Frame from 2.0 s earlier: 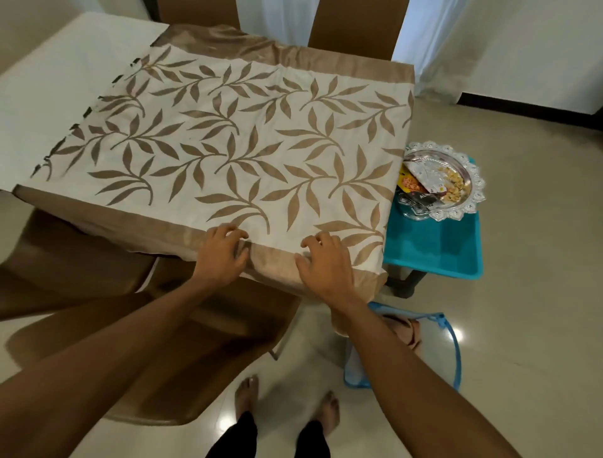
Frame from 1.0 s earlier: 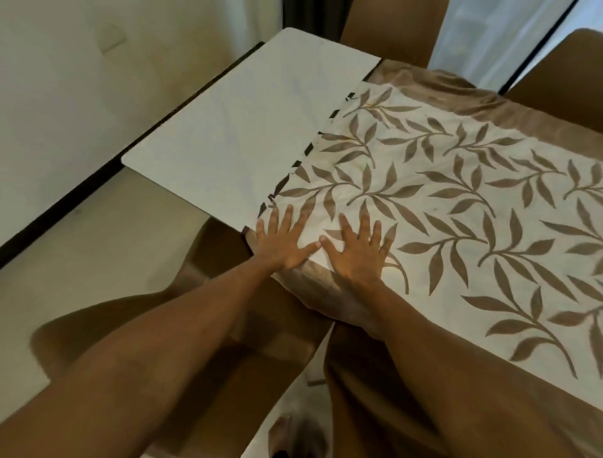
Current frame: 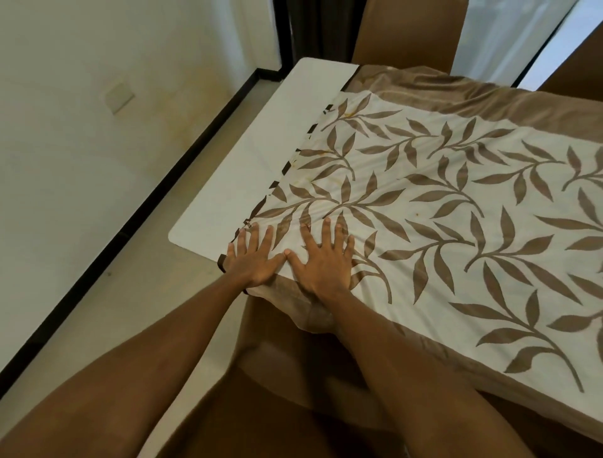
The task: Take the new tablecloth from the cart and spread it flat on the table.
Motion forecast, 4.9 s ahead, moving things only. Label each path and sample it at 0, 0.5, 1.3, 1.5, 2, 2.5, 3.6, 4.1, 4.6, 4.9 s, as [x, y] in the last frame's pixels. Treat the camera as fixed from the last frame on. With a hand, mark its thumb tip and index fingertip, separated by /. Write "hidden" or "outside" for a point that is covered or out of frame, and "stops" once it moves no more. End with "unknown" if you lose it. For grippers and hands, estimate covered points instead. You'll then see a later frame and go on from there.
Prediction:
brown and white leaf-pattern tablecloth: [443, 212] [339, 194] [361, 195] [355, 193] [314, 171] [335, 179] [340, 123] [328, 106] [323, 113] [309, 92]
left hand: [286, 251]/[270, 225] [198, 234]/[185, 214] [280, 158]/[288, 141] [283, 158]/[288, 139] [246, 143]/[248, 134] [276, 119]/[283, 105] [318, 56]/[322, 54] [291, 75]/[295, 85] [286, 47]/[290, 42] [311, 12]/[319, 5]
right hand: [289, 248]/[308, 219] [195, 235]/[220, 208] [273, 171]/[294, 161] [273, 171]/[296, 163] [237, 154]/[263, 153] [256, 141]/[280, 132] [320, 56]/[337, 59] [297, 63]/[314, 59] [292, 50]/[313, 55] [279, 38]/[294, 32]

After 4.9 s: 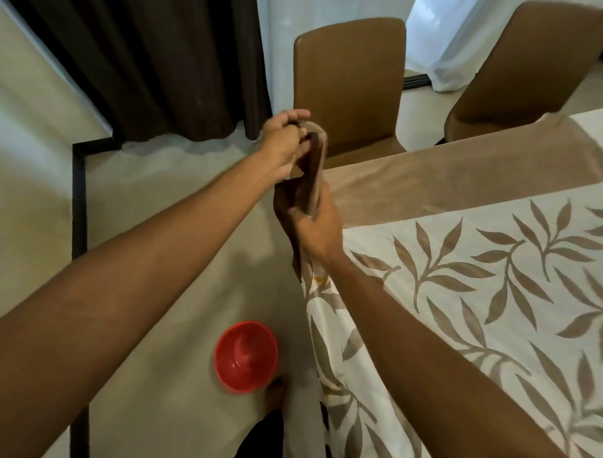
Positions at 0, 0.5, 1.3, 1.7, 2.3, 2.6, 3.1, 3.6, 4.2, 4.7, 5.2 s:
brown and white leaf-pattern tablecloth: [466, 307] [494, 335] [568, 418] outside outside outside outside outside [558, 390] [521, 319] [506, 314]
left hand: [299, 134]/[305, 117] [348, 250]/[336, 224] [398, 422]/[381, 372] outside/[409, 433] outside outside outside outside [447, 265]/[433, 240] [420, 188]/[412, 170] [431, 179]/[420, 156]
right hand: [289, 205]/[301, 181] [442, 198]/[465, 172] outside outside outside outside outside outside [464, 295]/[459, 268] [507, 183]/[510, 168] [505, 164]/[519, 143]

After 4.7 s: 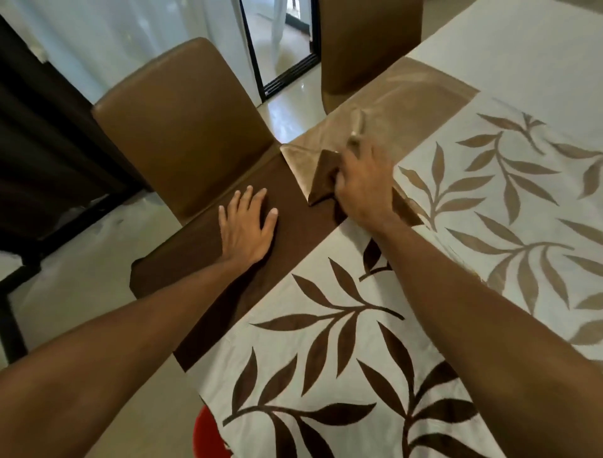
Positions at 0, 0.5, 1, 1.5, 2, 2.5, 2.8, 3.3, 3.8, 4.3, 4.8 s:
brown and white leaf-pattern tablecloth: [424, 302] [416, 297] [418, 296] [457, 349] [501, 378] [533, 454] outside [509, 424] [594, 423] outside outside
left hand: [272, 209]/[261, 191] [285, 190]/[268, 170] [259, 189]/[245, 170] [332, 293]/[316, 263] [417, 424]/[381, 380] outside outside outside outside outside outside
right hand: [345, 168]/[343, 149] [349, 140]/[353, 112] [378, 152]/[385, 138] [384, 271]/[386, 247] outside/[455, 424] outside outside outside outside outside outside

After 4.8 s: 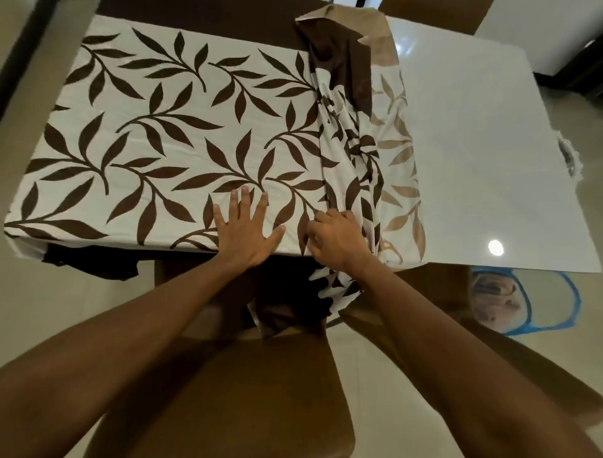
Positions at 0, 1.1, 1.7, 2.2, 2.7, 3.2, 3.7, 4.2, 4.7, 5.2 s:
brown and white leaf-pattern tablecloth: [240, 142] [332, 166] [337, 150] [330, 148] [330, 150] [327, 144] [334, 146] [358, 150] [428, 168] [443, 173]
left hand: [282, 224]/[262, 191] [373, 235]/[357, 205] [395, 202]/[382, 176] [377, 128]/[365, 109] [385, 101]/[371, 78] [388, 105]/[373, 85] [386, 106]/[370, 85] [425, 139]/[406, 130] [455, 214]/[431, 198] [464, 227]/[426, 205]
right hand: [312, 240]/[314, 240] [457, 232]/[452, 230] [418, 193]/[409, 181] [436, 118]/[438, 110] [426, 101]/[425, 97] [412, 89]/[416, 85] [414, 115]/[411, 105] [456, 129]/[455, 114] [480, 251]/[473, 245] [520, 260]/[497, 250]

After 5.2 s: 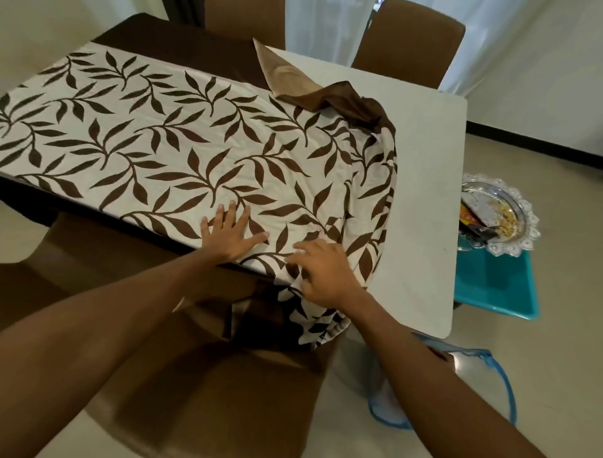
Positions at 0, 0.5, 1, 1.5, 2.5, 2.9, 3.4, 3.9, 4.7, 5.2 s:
brown and white leaf-pattern tablecloth: [207, 156] [209, 157] [216, 161] [266, 181] [286, 181] [299, 183] [304, 180] [298, 167] [323, 153] [316, 162]
left hand: [267, 233]/[246, 205] [269, 240]/[247, 207] [267, 240]/[246, 206] [360, 278]/[345, 249] [357, 280]/[343, 239] [359, 281]/[344, 239] [357, 277]/[347, 239] [362, 185]/[355, 174] [374, 130]/[362, 124] [374, 134]/[361, 124]
right hand: [306, 281]/[290, 264] [357, 270]/[355, 273] [359, 303]/[367, 294] [396, 325]/[395, 310] [437, 307]/[428, 271] [466, 269]/[468, 250] [480, 256]/[479, 242] [429, 178]/[422, 162] [424, 104]/[417, 102] [435, 115]/[441, 112]

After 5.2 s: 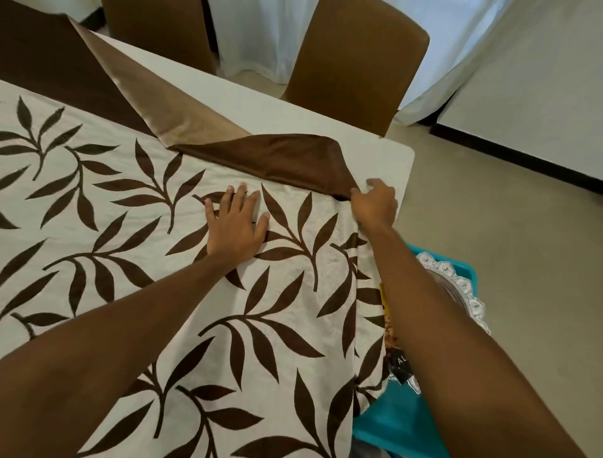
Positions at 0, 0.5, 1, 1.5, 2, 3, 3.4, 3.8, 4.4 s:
brown and white leaf-pattern tablecloth: [165, 264] [164, 265] [161, 261] [162, 255] [170, 252] [220, 220] [226, 211] [235, 204] [248, 200]
left hand: [264, 213]/[254, 192] [242, 190]/[237, 176] [271, 199]/[259, 175] [276, 157]/[272, 149] [276, 187]/[273, 178] [319, 155]/[304, 127] [325, 145]/[307, 117] [330, 140]/[313, 116] [339, 128]/[321, 105]
right hand: [356, 188]/[369, 179] [297, 187]/[297, 167] [322, 205]/[338, 197] [314, 178]/[314, 186] [315, 228]/[310, 208] [378, 140]/[397, 132] [361, 136]/[376, 132] [346, 141]/[359, 130] [353, 123]/[369, 115]

